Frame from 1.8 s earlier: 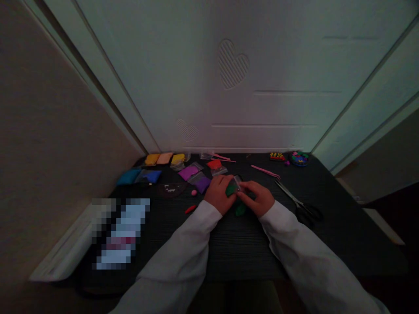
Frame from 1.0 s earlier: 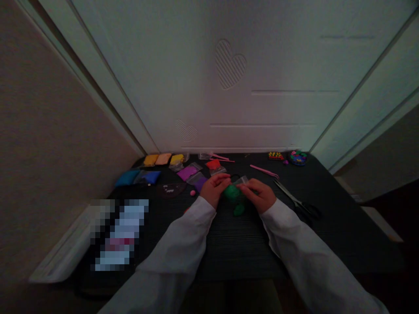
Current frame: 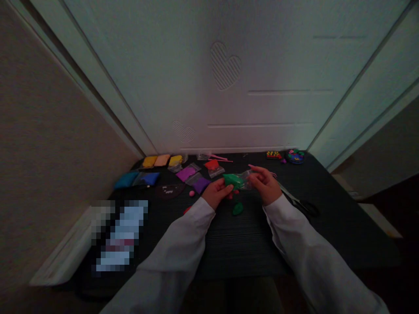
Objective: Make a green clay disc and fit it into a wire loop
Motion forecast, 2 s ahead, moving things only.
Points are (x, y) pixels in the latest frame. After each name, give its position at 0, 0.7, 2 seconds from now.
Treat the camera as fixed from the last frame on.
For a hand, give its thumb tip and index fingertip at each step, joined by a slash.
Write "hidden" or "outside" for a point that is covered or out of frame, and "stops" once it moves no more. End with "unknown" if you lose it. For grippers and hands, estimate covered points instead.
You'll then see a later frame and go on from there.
bag of green clay: (236, 181) (239, 183) (141, 188)
piece of green clay: (238, 209) (238, 209) (249, 215)
left hand: (234, 186)/(237, 182) (239, 190)/(240, 185) (217, 174)/(230, 160)
right hand: (250, 177)/(250, 171) (254, 176)/(253, 177) (257, 197)/(260, 191)

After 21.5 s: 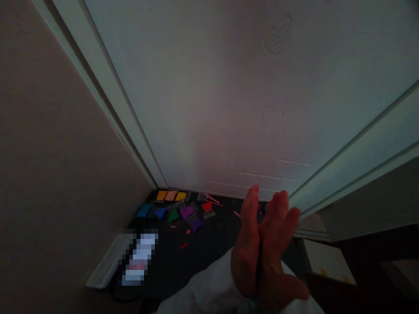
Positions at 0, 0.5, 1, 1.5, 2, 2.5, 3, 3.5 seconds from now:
piece of green clay: hidden (231, 232) (227, 255) (225, 261) (227, 262) stops
clear round pressing plate: (174, 228) (174, 228) (174, 228) (179, 228) (183, 228) (234, 260) (232, 262) (230, 259)
right hand: (246, 248)/(290, 204) (244, 233)/(248, 206) (226, 259)/(226, 244) (230, 273)/(231, 253) (244, 271)/(245, 260) (236, 261)/(235, 265) (232, 263)/(236, 269) (229, 265)/(236, 271)

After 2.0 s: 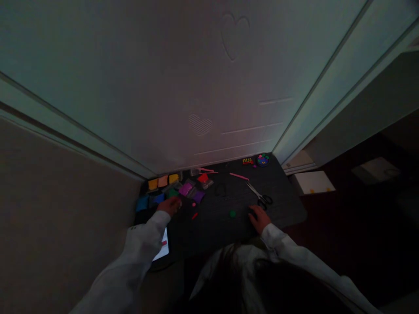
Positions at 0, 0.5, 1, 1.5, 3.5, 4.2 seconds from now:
clear round pressing plate: (178, 206) (235, 213) (234, 215) (232, 213) (231, 204) (229, 202)
left hand: (182, 202)/(181, 202) (230, 212)/(227, 215) (231, 216)/(228, 220) (230, 216)/(227, 222) (232, 218)/(223, 217) (232, 216)/(224, 218)
right hand: (250, 215)/(248, 207) (240, 211)/(241, 213) (238, 212)/(243, 215) (236, 215)/(244, 217) (237, 216)/(241, 211) (235, 216)/(240, 211)

